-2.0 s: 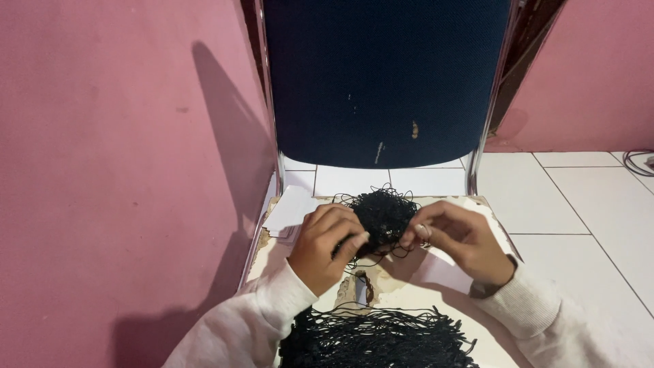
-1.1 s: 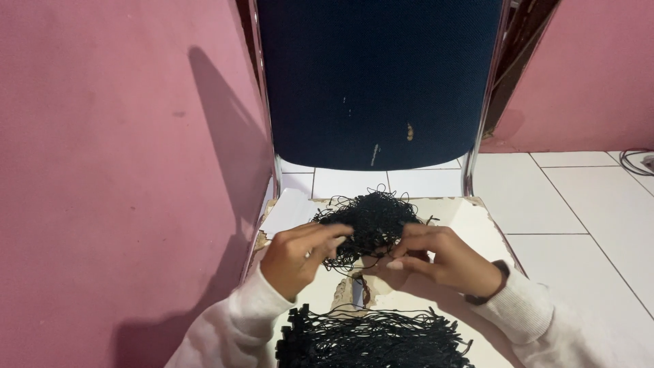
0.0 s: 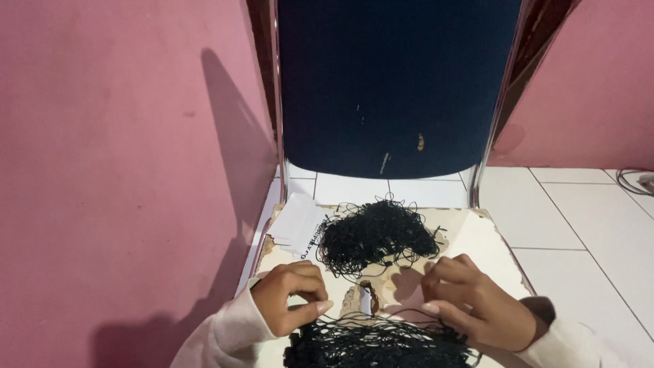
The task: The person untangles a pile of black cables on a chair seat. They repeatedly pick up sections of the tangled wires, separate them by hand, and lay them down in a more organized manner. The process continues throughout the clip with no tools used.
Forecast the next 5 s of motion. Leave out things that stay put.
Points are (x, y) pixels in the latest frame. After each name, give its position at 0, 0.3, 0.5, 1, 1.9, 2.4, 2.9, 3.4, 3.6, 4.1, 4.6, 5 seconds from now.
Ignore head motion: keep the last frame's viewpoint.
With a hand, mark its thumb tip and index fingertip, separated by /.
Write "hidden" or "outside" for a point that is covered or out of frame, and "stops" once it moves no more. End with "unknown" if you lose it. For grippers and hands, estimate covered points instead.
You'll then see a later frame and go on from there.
black cord with plastic tip: hidden hidden hidden (383, 242) (381, 245) (382, 242) (369, 209) (376, 307) (373, 314) (379, 319) (377, 318) (377, 312)
left hand: (330, 304)/(321, 311) (365, 253)/(356, 252) (365, 259)/(362, 257) (374, 251)/(382, 235) (382, 233)/(380, 231) (380, 231)/(379, 234) (320, 206)/(322, 203) (306, 301)/(302, 307) (302, 310)/(303, 314) (310, 308)/(311, 307) (330, 302)/(329, 296) (330, 302)/(329, 298)
right hand: (426, 306)/(426, 311) (404, 268)/(394, 257) (396, 268)/(398, 261) (393, 244)/(394, 251) (366, 257)/(363, 260) (373, 247)/(370, 246) (410, 218)/(406, 214) (444, 310)/(437, 303) (440, 321)/(438, 319) (449, 331)/(442, 331) (452, 312)/(451, 317) (430, 332)/(408, 311)

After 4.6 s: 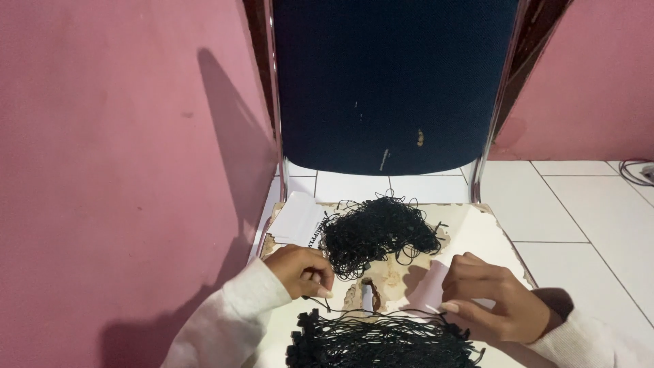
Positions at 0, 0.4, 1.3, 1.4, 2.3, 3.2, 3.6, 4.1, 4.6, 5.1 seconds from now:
black cord with plastic tip: hidden hidden hidden hidden (367, 228) (370, 231) (376, 205) (387, 219) (375, 249) (369, 252)
left hand: (329, 298)/(327, 292) (329, 298)/(327, 293) (368, 240)/(362, 238) (366, 237)/(360, 237) (352, 239)/(356, 231) (358, 248)/(354, 234) (327, 222)/(328, 222) (346, 249)/(351, 244) (374, 262)/(365, 256) (334, 251)/(341, 244)
right hand: (448, 305)/(447, 311) (427, 326)/(405, 305) (363, 252)/(355, 240) (362, 253)/(352, 242) (376, 227)/(377, 225) (384, 217)/(382, 219) (423, 188)/(415, 204) (419, 196)/(410, 206) (378, 238)/(380, 241) (406, 267)/(395, 257)

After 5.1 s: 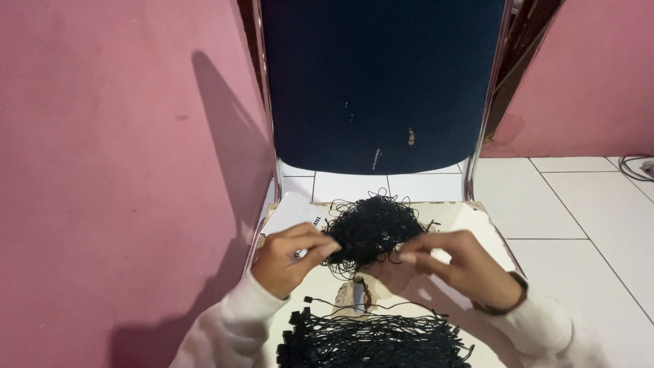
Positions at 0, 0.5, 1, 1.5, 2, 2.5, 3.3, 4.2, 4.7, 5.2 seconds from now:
black cord with plastic tip: (368, 251) (370, 298) (368, 311) stops
left hand: (333, 251)/(340, 244) (323, 297)/(319, 293) (328, 306)/(328, 310) (333, 262)/(338, 258) (339, 256)/(339, 248) (364, 227)/(358, 215) (369, 225)/(365, 220) (367, 258)/(359, 261) (361, 255)/(356, 257) (369, 260)/(365, 263)
right hand: (406, 265)/(394, 255) (432, 306)/(420, 303) (414, 318)/(404, 315) (418, 250)/(400, 245) (390, 225)/(380, 212) (385, 224)/(389, 210) (373, 233)/(365, 215) (375, 234)/(368, 230) (376, 231)/(376, 230) (374, 234)/(375, 231)

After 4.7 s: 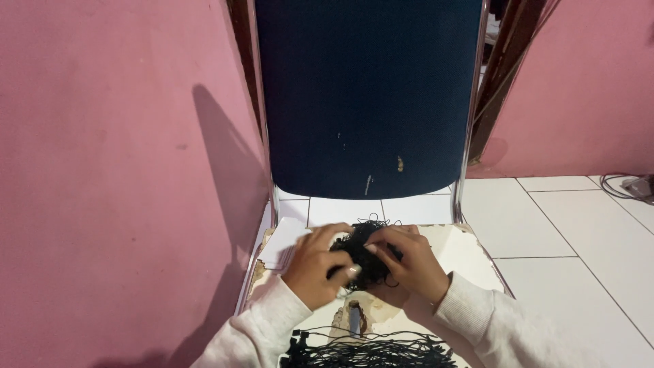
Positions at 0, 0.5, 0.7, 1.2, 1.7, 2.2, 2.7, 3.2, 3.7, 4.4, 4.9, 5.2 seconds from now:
black cord with plastic tip: hidden (366, 254) (366, 249) (364, 233) (346, 297) (353, 326) (363, 321) (366, 323) (365, 323) (363, 325) (361, 329) hidden
left hand: (356, 272)/(351, 274) (364, 277)/(359, 280) (354, 263)/(348, 270) (342, 244)/(340, 252) (296, 293)/(298, 289) (302, 328)/(303, 325) (317, 321)/(328, 316) (319, 321)/(330, 313) (317, 321)/(328, 313) (320, 327)/(329, 315) (321, 282)/(331, 271) (369, 266)/(365, 247)
right hand: (369, 248)/(370, 247) (368, 251)/(368, 248) (377, 237)/(373, 236) (384, 228)/(386, 225) (404, 314)/(408, 300) (406, 324)/(406, 325) (408, 314)/(405, 319) (407, 335)/(404, 325) (403, 332)/(397, 324) (407, 282)/(398, 281) (375, 258)/(366, 249) (363, 260)/(364, 240)

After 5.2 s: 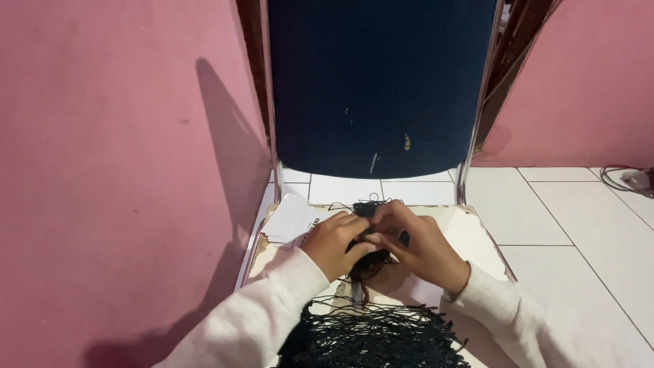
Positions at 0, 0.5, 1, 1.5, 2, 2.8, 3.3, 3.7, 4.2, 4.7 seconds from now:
black cord with plastic tip: hidden (371, 236) (355, 228) (365, 237) (361, 236) (354, 244) (366, 255) (361, 249) (359, 299) (358, 304)
left hand: (375, 248)/(371, 229) (369, 231)/(369, 229) (330, 209)/(343, 227) (360, 229)/(362, 247) (351, 233)/(353, 249) (334, 230)/(350, 244) (361, 251)/(367, 258) (335, 237)/(349, 241) (311, 289)/(317, 296) (311, 296)/(318, 301)
right hand: (370, 241)/(372, 221) (369, 248)/(357, 224) (372, 238)/(370, 233) (372, 236)/(369, 234) (377, 233)/(369, 231) (365, 252)/(366, 249) (364, 277)/(349, 231) (383, 256)/(374, 239) (411, 304)/(411, 303) (400, 306)/(411, 311)

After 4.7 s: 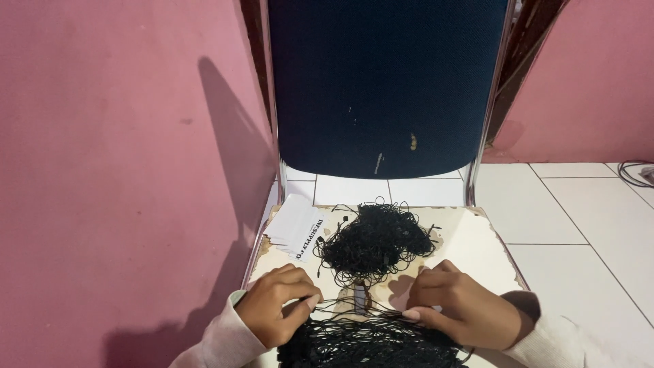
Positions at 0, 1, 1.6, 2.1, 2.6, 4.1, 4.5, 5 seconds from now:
black cord with plastic tip: hidden hidden (370, 228) (373, 237) (362, 222) (365, 243) (361, 291) (364, 321)
left hand: (314, 300)/(321, 304) (369, 249)/(366, 247) (365, 229)/(359, 233) (369, 239)/(364, 234) (333, 213)/(339, 216) (348, 235)/(352, 243) (297, 287)/(297, 296) (299, 319)/(289, 326)
right hand: (406, 312)/(417, 317) (397, 256)/(391, 253) (378, 232)/(373, 229) (380, 244)/(380, 234) (386, 234)/(388, 225) (379, 252)/(372, 244) (424, 301)/(418, 293) (431, 331)/(427, 328)

